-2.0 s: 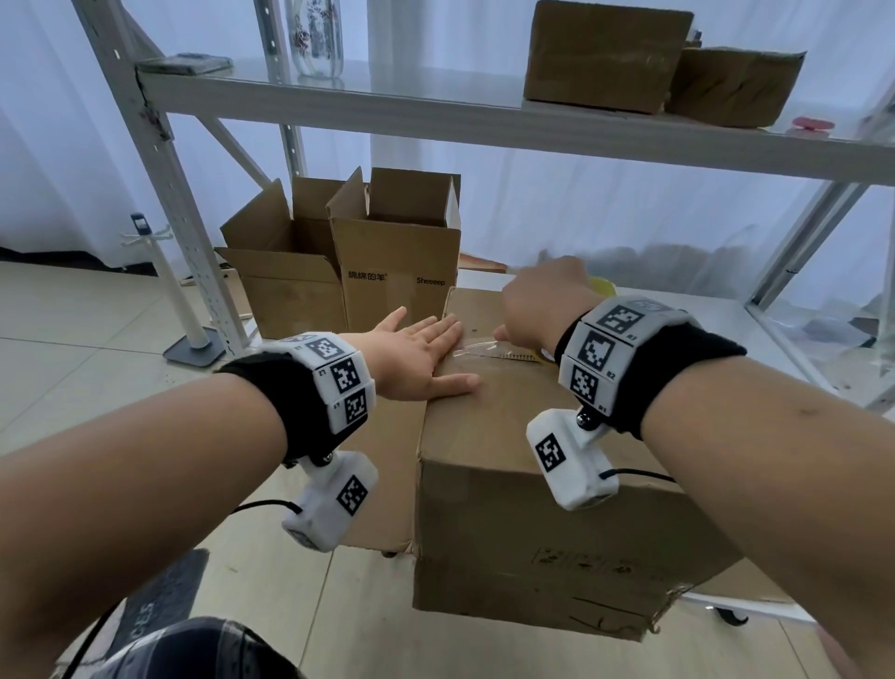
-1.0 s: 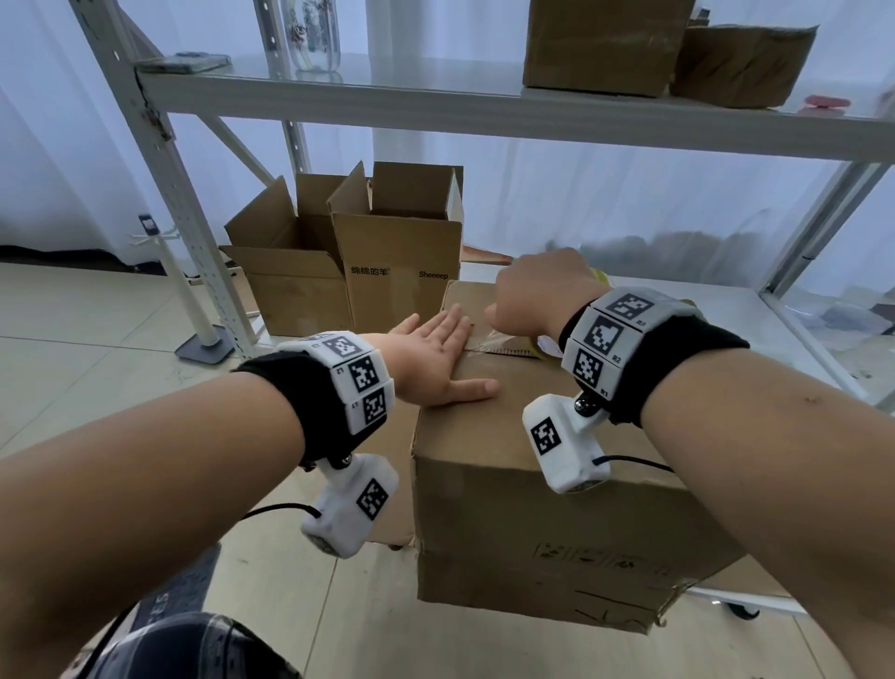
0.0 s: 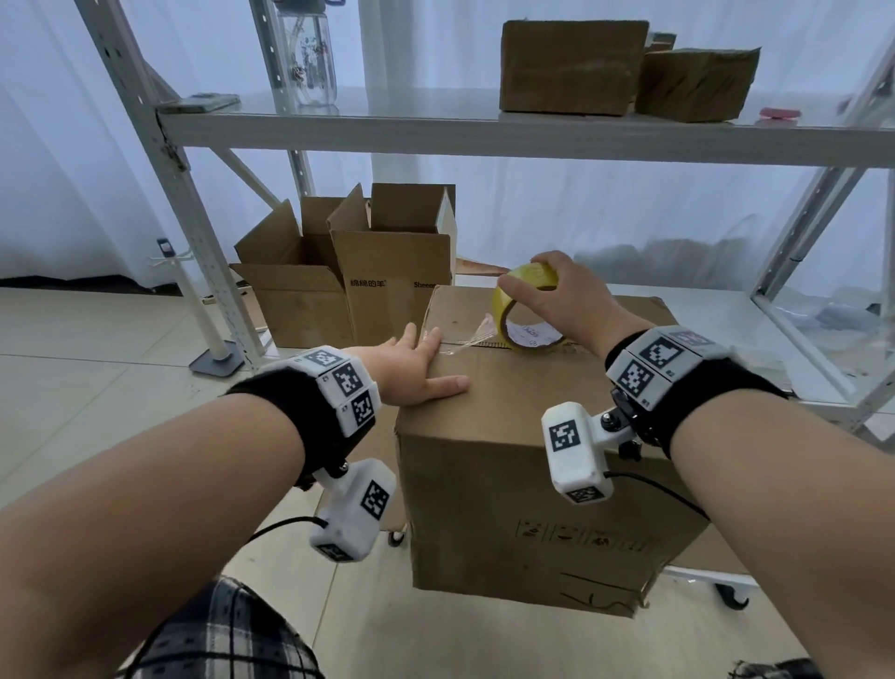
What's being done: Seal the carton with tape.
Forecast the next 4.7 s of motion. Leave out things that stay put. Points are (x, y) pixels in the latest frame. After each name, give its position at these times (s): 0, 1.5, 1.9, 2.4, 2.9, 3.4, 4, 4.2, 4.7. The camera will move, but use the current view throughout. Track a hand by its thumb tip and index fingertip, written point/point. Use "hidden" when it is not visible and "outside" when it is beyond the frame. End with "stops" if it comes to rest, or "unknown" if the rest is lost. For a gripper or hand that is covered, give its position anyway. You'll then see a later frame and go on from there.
large brown cardboard carton: (534, 437) (491, 429) (482, 437) (487, 444) (490, 441) (493, 456) (490, 456) (499, 452) (491, 451)
yellow tape roll: (530, 308) (408, 333) (408, 333) (408, 333) (408, 333) (408, 333) (408, 333) (408, 333) (409, 357)
left hand: (470, 380)/(436, 328) (436, 380)/(404, 329) (436, 398)/(403, 323) (420, 395)/(390, 322) (428, 384)/(392, 327) (426, 386)/(400, 335) (378, 374)/(400, 344) (395, 364)/(414, 344) (403, 368)/(410, 344)
right hand: (499, 275)/(530, 261) (545, 328)/(555, 307) (486, 297)/(479, 295) (456, 289)/(456, 292) (411, 267)/(435, 304) (424, 269)/(449, 298) (409, 267)/(414, 320) (418, 298)/(428, 335) (360, 319)/(418, 335)

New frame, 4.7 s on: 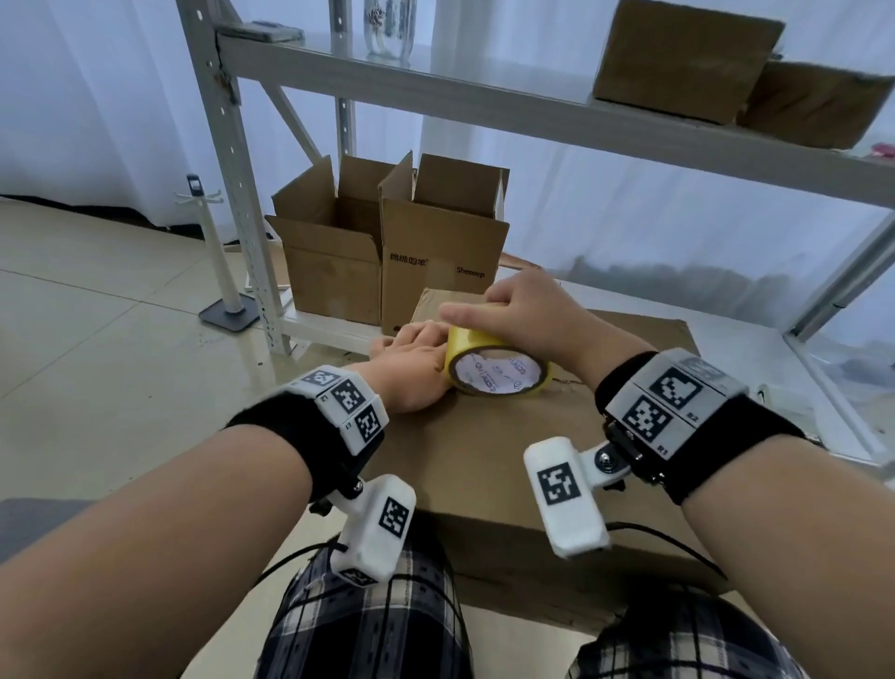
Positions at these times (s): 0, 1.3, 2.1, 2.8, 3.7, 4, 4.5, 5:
large brown cardboard carton: (531, 462) (536, 464) (536, 458) (522, 461) (546, 436) (552, 445) (551, 432) (553, 419)
yellow tape roll: (496, 358) (572, 370) (555, 362) (542, 357) (600, 320) (587, 333) (559, 343) (550, 334)
left hand: (465, 364)/(471, 337) (444, 362)/(431, 321) (495, 393)/(472, 328) (450, 406)/(421, 335) (530, 355)/(494, 308) (535, 361)/(500, 314) (518, 331)/(489, 298) (507, 331)/(491, 290)
right hand: (442, 306)/(505, 335) (508, 331)/(552, 338) (534, 295)/(560, 329) (537, 283)/(573, 336) (635, 256)/(621, 305) (651, 301)/(652, 324) (641, 340)/(678, 326) (575, 308)/(577, 314)

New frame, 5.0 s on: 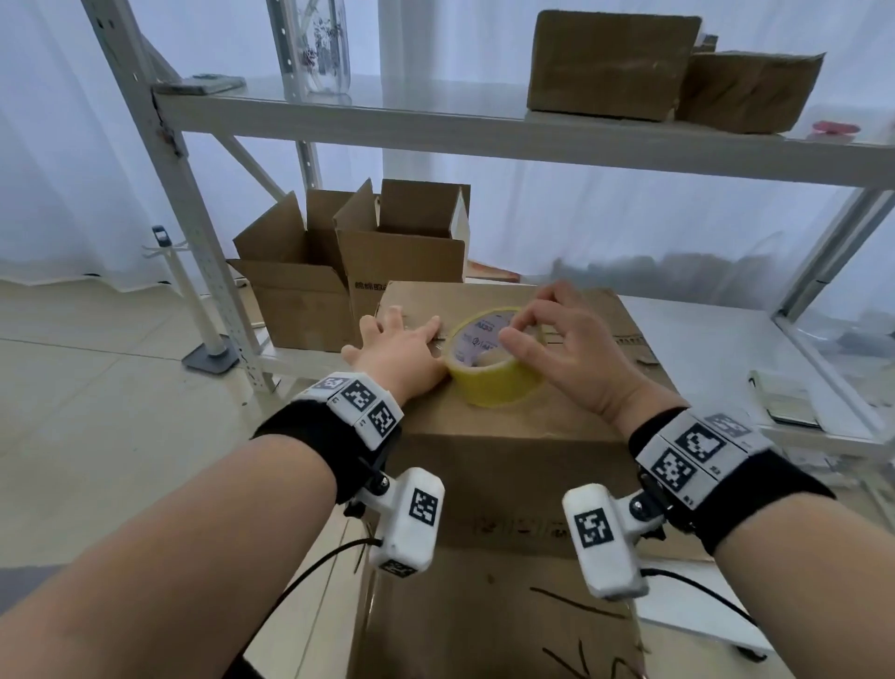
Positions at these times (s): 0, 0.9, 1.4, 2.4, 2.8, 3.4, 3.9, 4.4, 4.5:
large brown cardboard carton: (510, 441) (516, 440) (519, 445) (511, 440) (491, 447) stops
yellow tape roll: (491, 357) (594, 321) (589, 335) (593, 317) (579, 323) (578, 326) (598, 325) (632, 338) (626, 339)
left hand: (452, 356)/(438, 315) (465, 351)/(417, 313) (553, 384)/(502, 328) (495, 369)/(444, 326) (467, 355)/(429, 321) (542, 385)/(485, 329) (550, 390)/(492, 328) (570, 392)/(509, 328) (594, 398)/(532, 333)
right hand: (499, 332)/(510, 335) (537, 295)/(566, 296) (547, 309)/(573, 312) (591, 271)/(611, 292) (576, 269)/(594, 305) (572, 273)/(593, 305) (572, 287)/(615, 303) (600, 301)/(644, 308) (592, 301)/(633, 310)

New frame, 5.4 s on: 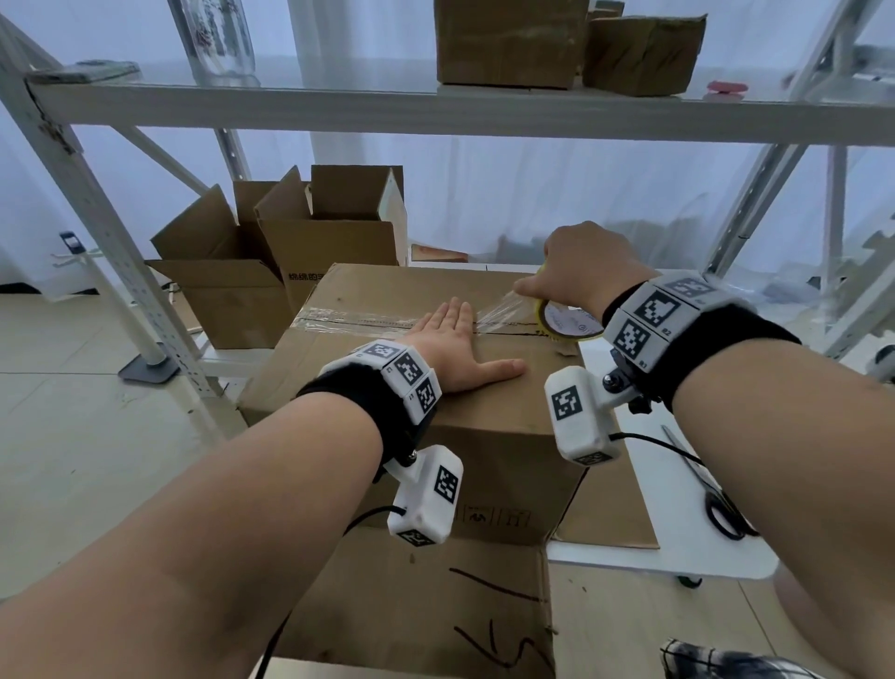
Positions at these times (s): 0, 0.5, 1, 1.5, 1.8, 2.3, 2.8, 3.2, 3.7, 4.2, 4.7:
large brown cardboard carton: (427, 427) (427, 427) (423, 428) (375, 424) (375, 424) (380, 421) (380, 421) (382, 424) (394, 430) (398, 426) (388, 440)
yellow tape roll: (572, 308) (590, 316) (576, 302) (519, 299) (602, 325) (581, 358) (576, 358) (592, 382) (561, 424) stops
left hand: (520, 365)/(466, 305) (522, 365)/(468, 306) (549, 369)/(492, 308) (492, 368)/(450, 306) (495, 371)/(454, 309) (496, 369)/(456, 308) (557, 375)/(503, 309) (552, 399)/(530, 318) (539, 406)/(540, 339) (354, 374)/(260, 368) (272, 375)/(229, 390)
right hand: (516, 280)/(560, 276) (525, 266)/(576, 281) (568, 243)/(571, 276) (502, 241)/(513, 275) (553, 296)/(601, 303) (560, 311)/(577, 328) (561, 310)/(573, 324) (566, 334)/(583, 351) (553, 302)/(545, 291) (442, 330)/(481, 289) (463, 348)/(516, 344)

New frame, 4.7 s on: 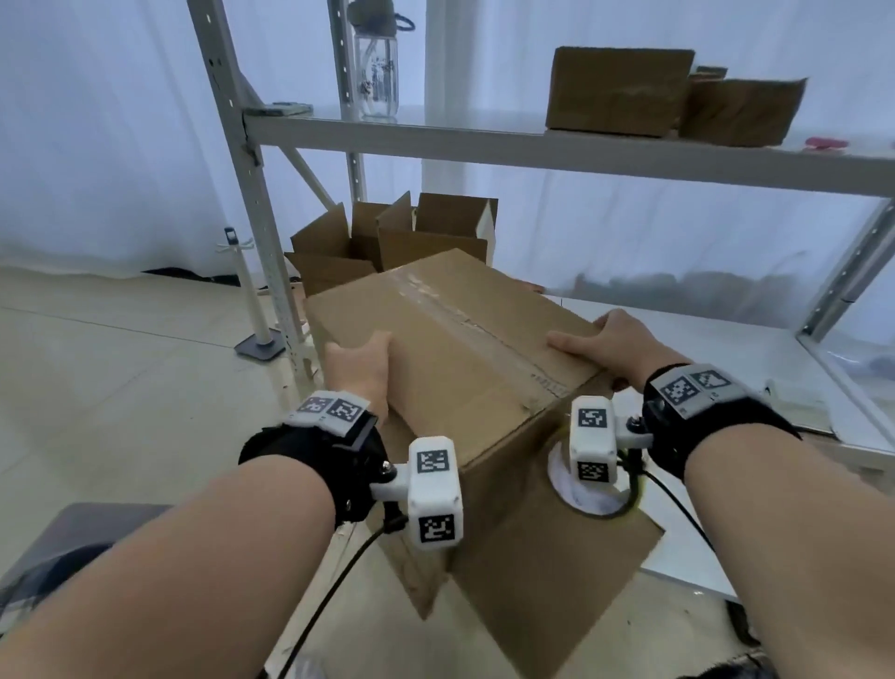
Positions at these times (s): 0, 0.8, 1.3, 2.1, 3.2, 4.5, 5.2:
large brown cardboard carton: (468, 406) (547, 383) (549, 377) stops
yellow tape roll: (593, 473) (593, 473) (593, 473) (546, 419) (544, 438) (549, 444) (549, 444)
left hand: (389, 332)/(351, 344) (520, 306)/(513, 296) (534, 330)/(548, 309) (558, 353)/(571, 343) (573, 372)/(589, 334) (573, 367)/(590, 329) (545, 346)/(548, 324)
right hand: (545, 335)/(591, 340) (628, 330)/(675, 353) (614, 329)/(644, 341) (554, 381)/(556, 397) (544, 390)/(551, 415) (567, 398)/(576, 417) (551, 380)/(563, 333)

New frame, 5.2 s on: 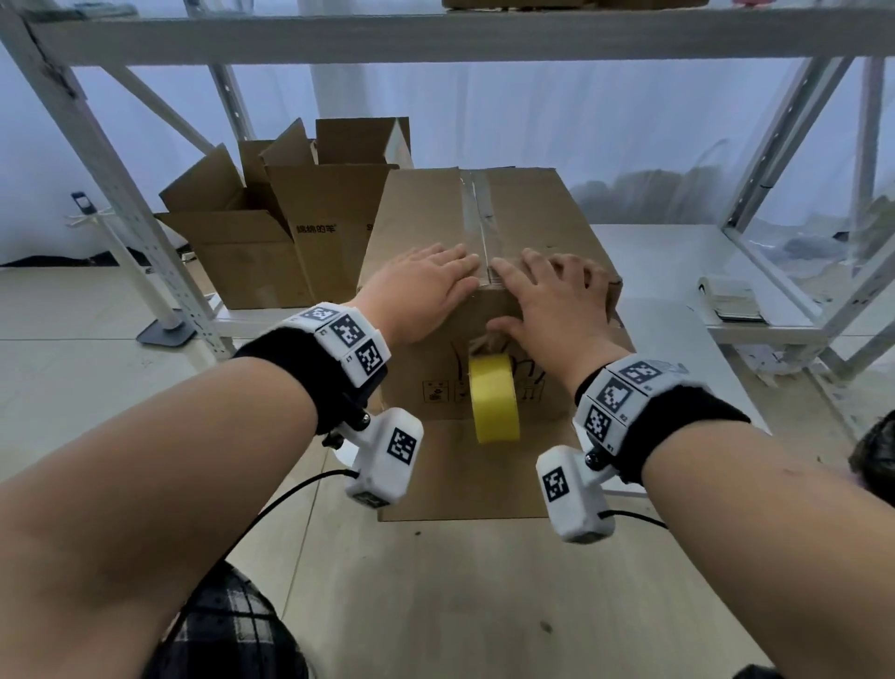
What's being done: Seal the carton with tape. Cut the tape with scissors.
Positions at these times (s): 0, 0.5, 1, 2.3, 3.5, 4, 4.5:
yellow tape roll: (494, 398) (494, 398) (494, 398) (494, 398) (494, 393) (483, 392) (473, 396)
black-handled scissors: hidden hidden (730, 417) (568, 331) (598, 370) (587, 364) (575, 371)
left hand: (475, 278)/(476, 252) (611, 264)/(610, 244) (675, 378)/(667, 375) (465, 319)/(460, 298) (504, 366)/(483, 323) (489, 366)/(475, 325) (483, 370)/(458, 334)
right hand: (489, 316)/(495, 259) (650, 302)/(657, 249) (741, 430)/(740, 428) (566, 354)/(572, 336) (592, 396)/(593, 376) (587, 383)/(579, 368) (580, 394)/(570, 373)

